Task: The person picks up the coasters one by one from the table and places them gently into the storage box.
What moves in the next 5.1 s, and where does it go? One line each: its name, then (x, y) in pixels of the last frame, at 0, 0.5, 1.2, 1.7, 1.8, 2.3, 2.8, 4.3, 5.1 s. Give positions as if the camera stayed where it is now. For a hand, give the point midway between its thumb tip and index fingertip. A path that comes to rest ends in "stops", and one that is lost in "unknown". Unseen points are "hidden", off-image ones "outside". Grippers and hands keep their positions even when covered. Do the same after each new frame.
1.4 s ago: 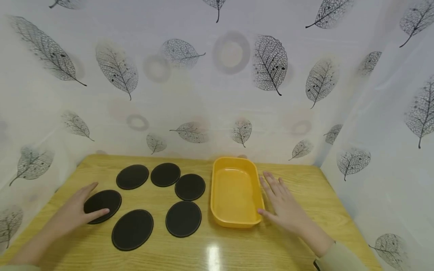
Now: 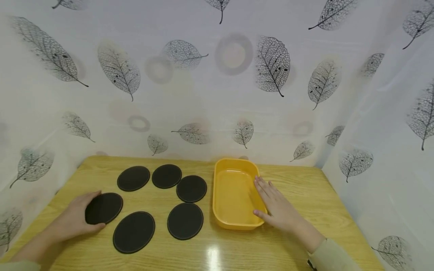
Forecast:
black round coaster: (104, 209) (99, 205) (162, 182) (216, 187) (223, 189) (238, 205) (236, 210) stops
left hand: (101, 209) (99, 204) (160, 183) (214, 186) (222, 188) (240, 202) (239, 199) (131, 170) (132, 178)

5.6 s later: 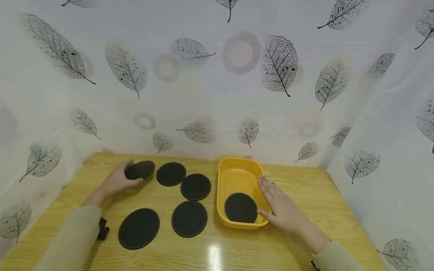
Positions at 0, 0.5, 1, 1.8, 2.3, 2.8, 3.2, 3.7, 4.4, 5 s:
black round coaster: (140, 170) (172, 168) (219, 177) (238, 198) stops
left hand: (138, 170) (169, 166) (217, 175) (241, 190) (219, 175) (173, 175) (146, 197) (137, 225) stops

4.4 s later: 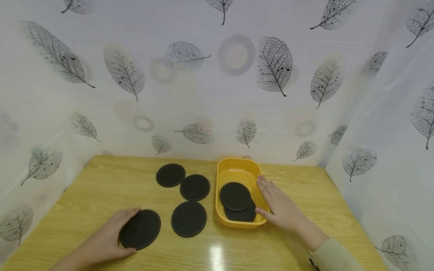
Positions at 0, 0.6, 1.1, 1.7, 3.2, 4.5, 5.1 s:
black round coaster: (140, 230) (140, 227) (143, 224) (220, 186) (230, 200) stops
black round coaster: (170, 175) (170, 175) (170, 175) (170, 175) (170, 175) (184, 166) (238, 188)
left hand: (140, 230) (138, 228) (143, 224) (217, 186) (170, 170) (182, 166) (236, 187)

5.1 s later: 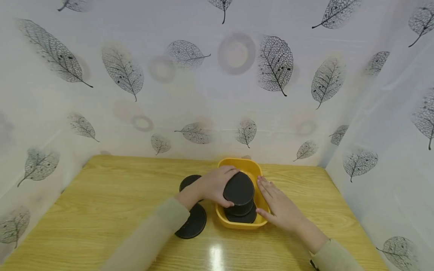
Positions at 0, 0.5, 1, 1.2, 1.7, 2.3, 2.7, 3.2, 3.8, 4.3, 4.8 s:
black round coaster: (239, 189) (242, 201) (242, 205) stops
black round coaster: (190, 184) (190, 184) (190, 184) (190, 184) (196, 188) (195, 187) (194, 185) (195, 185) (190, 171) (221, 172) (242, 189)
left hand: (236, 187) (241, 195) (216, 178) (206, 176) (194, 184) (193, 185) (193, 184) (193, 184) (188, 170) (219, 172) (240, 187)

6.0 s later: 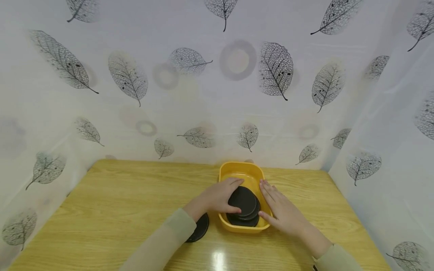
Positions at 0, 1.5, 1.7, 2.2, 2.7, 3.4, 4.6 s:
black round coaster: (199, 227) (192, 224) (192, 223) (192, 223) (190, 221) (191, 189) (243, 191)
left hand: (243, 196) (191, 223) (191, 222) (190, 222) (189, 220) (189, 189) (241, 189)

